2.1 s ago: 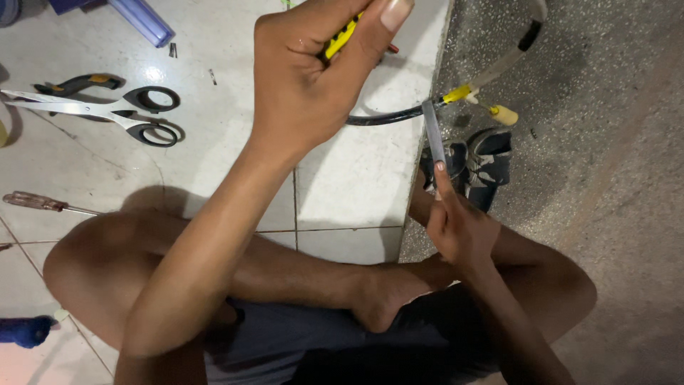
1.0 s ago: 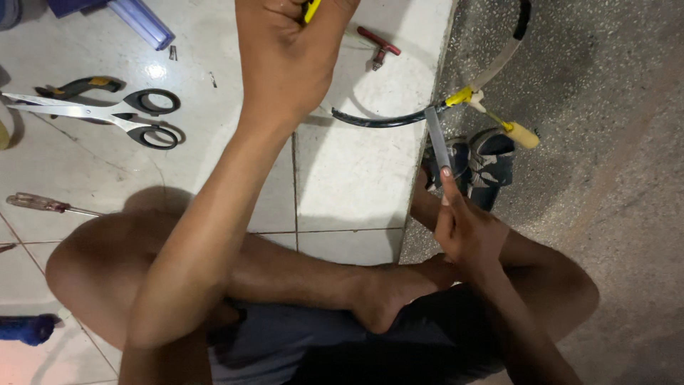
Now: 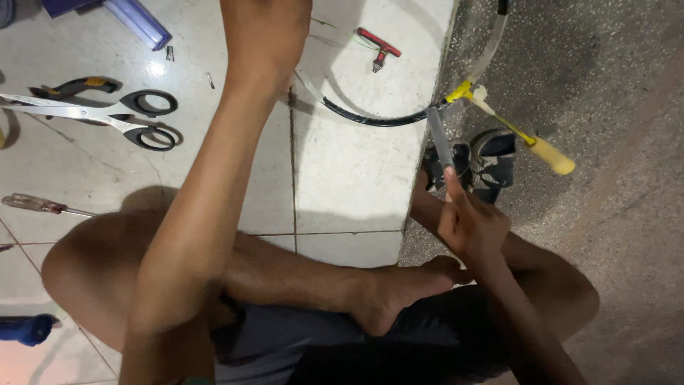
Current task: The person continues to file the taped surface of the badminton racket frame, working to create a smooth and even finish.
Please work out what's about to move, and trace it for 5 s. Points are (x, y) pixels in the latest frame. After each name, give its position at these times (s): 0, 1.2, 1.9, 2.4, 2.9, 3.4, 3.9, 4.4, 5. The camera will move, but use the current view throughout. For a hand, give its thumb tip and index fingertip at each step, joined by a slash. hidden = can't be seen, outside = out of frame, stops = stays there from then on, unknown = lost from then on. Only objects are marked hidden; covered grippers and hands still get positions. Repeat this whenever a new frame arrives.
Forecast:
yellow, black and white badminton racket: (463, 90) (485, 108) (483, 107) (485, 100) (483, 96) (486, 90) (493, 93) (471, 109) (473, 110)
flat metal file: (440, 141) (446, 155) (435, 60) (453, 131) (439, 123) (436, 103) (473, 45) (466, 62) (449, 132)
left hand: outside (415, 151)/(417, 115) (451, 237)/(471, 208) (449, 273)/(472, 257) (445, 272)/(471, 263) (449, 275)/(490, 257) (457, 305)/(492, 269) (416, 119)/(411, 99) (396, 119)/(415, 115)
right hand: (462, 198)/(451, 172) (454, 203)/(449, 180) (422, 146)/(426, 111) (450, 195)/(459, 164) (447, 183)/(443, 155) (442, 175)/(441, 139) (446, 100)/(470, 85) (445, 110)/(465, 106) (445, 194)/(454, 162)

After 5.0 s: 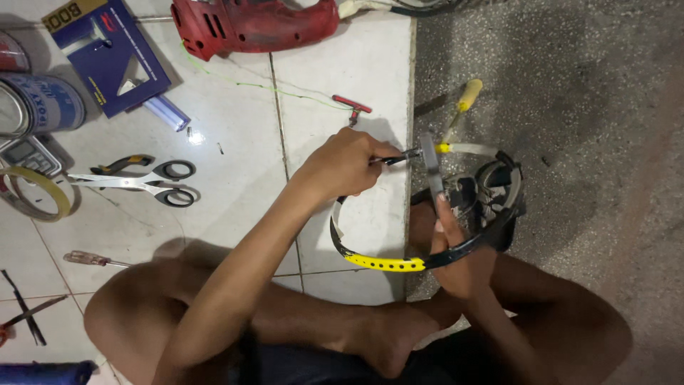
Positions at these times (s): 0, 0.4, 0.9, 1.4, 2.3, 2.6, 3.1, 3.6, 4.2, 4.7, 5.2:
flat metal file: (432, 168) (423, 169) (420, 167) (420, 166) (417, 165) (415, 153) (437, 146) (422, 171) (413, 135) (446, 172) (420, 172)
left hand: (378, 162)/(396, 156) (381, 161)/(403, 151) (383, 163)/(407, 155) (381, 164)/(404, 156) (376, 157)/(405, 151) (371, 157)/(405, 149) (376, 156)/(402, 151) (371, 158)/(405, 149) (367, 167)/(399, 154) (368, 175)/(403, 150) (371, 176)/(405, 147)
right hand: (437, 226)/(440, 195) (437, 222)/(424, 199) (434, 220)/(424, 195) (434, 224)/(427, 196) (425, 219)/(423, 198) (420, 207)/(419, 187) (441, 208)/(439, 184) (435, 231)/(429, 202) (422, 202)/(417, 170) (449, 239)/(448, 212) (432, 232)/(425, 203)

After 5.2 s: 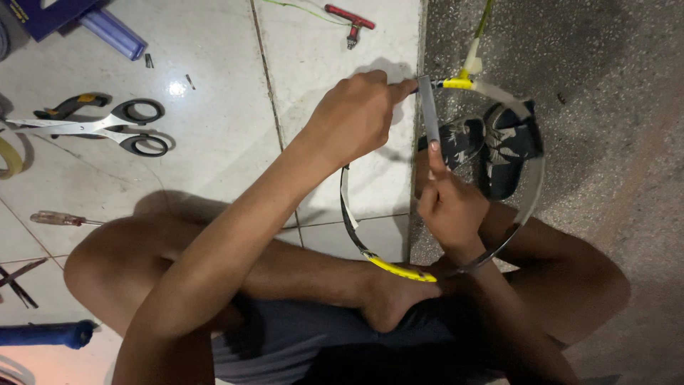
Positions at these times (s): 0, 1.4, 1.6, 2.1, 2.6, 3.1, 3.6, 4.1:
yellow, black and white badminton racket: (463, 81) (463, 69) (460, 77) (462, 81) (460, 85) (457, 87) (460, 103) (458, 115)
flat metal file: (429, 111) (426, 93) (420, 52) (448, 98) (423, 58) (431, 110) (436, 62) (529, 152)
left hand: (374, 116)/(413, 80) (373, 111)/(411, 72) (381, 109)/(410, 75) (372, 110)/(409, 80) (377, 112)/(409, 79) (381, 112)/(403, 88) (378, 121)/(408, 93) (388, 122)/(401, 104)
right hand: (441, 180)/(434, 148) (434, 172)/(429, 132) (432, 129)/(426, 94) (442, 169)/(451, 141) (429, 138)/(426, 104) (443, 178)/(436, 138) (436, 136)/(448, 87) (490, 214)/(503, 210)

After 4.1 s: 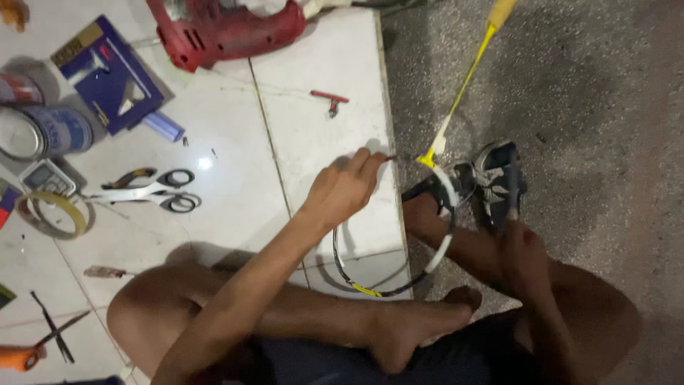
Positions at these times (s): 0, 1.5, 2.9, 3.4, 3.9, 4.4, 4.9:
yellow, black and white badminton racket: (427, 159) (442, 159) stops
flat metal file: (513, 187) (416, 154) (414, 115) (418, 164) (412, 108) (452, 156) (416, 149)
left hand: (372, 170)/(381, 156) (387, 167)/(410, 153) (386, 167)/(405, 154) (385, 169)/(406, 153) (386, 179)/(400, 158) (385, 170)/(407, 157) (387, 169)/(408, 154)
right hand: (489, 248)/(502, 243) (413, 215)/(415, 177) (412, 182)/(417, 138) (423, 229)/(420, 186) (424, 170)/(419, 138) (446, 224)/(452, 186) (417, 210)/(416, 169)

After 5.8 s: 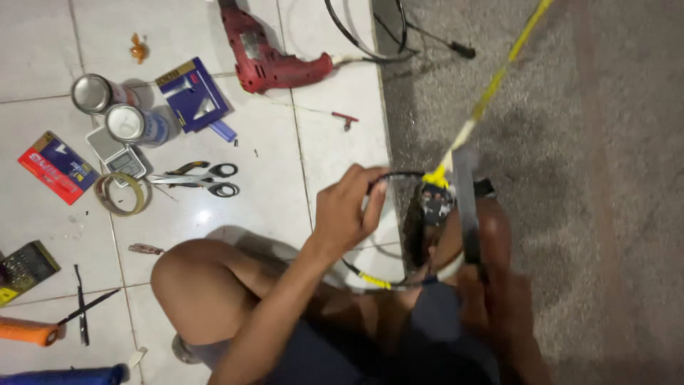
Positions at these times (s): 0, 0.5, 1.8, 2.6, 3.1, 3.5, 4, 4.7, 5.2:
yellow, black and white badminton racket: (438, 176) (425, 178) (424, 202) (424, 211) (417, 193) (404, 187) (407, 203) (399, 200) (399, 202)
flat metal file: (466, 209) (450, 220) (419, 243) (416, 252) (438, 182) (470, 172) (414, 225) (397, 241) (382, 217)
left hand: (382, 184)/(386, 171) (391, 198)/(386, 189) (392, 225)/(382, 217) (388, 232)/(380, 224) (376, 225)/(370, 223) (367, 215)/(361, 214) (378, 221)/(365, 224) (374, 219)/(363, 224) (374, 222)/(361, 228)
right hand: (472, 270)/(490, 224) (463, 288)/(463, 253) (432, 310)/(431, 274) (432, 322)/(430, 286) (436, 248)/(465, 193) (440, 224)/(463, 212) (426, 288)/(424, 255) (420, 292)/(412, 266) (404, 275)/(392, 239)

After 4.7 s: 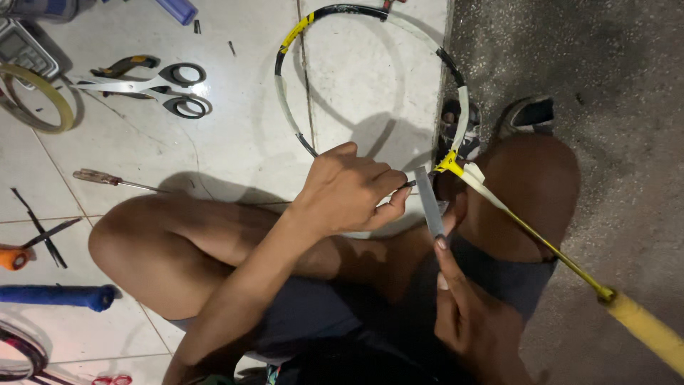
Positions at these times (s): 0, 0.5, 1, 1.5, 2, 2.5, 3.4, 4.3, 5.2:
yellow, black and white badminton racket: (450, 163) (448, 162) (464, 185) (470, 189) (463, 193) (469, 198) (460, 187) (461, 188) (438, 167)
flat metal file: (430, 206) (414, 169) (458, 204) (439, 217) (479, 197) (435, 216) (434, 216) (433, 206) (421, 191)
left hand: (408, 187)/(389, 188) (406, 188)/(384, 191) (413, 201)/(396, 198) (413, 208)/(390, 216) (402, 215)/(394, 215) (397, 219)/(379, 227) (386, 209)/(363, 224) (382, 206)/(368, 226) (364, 188)/(361, 214)
right hand: (447, 278)/(444, 245) (430, 250)/(424, 204) (462, 290)/(470, 250) (444, 291)/(446, 256) (470, 292)/(475, 261) (442, 291)/(442, 257) (454, 306)/(448, 266) (453, 299)/(448, 256) (449, 292)/(436, 247)

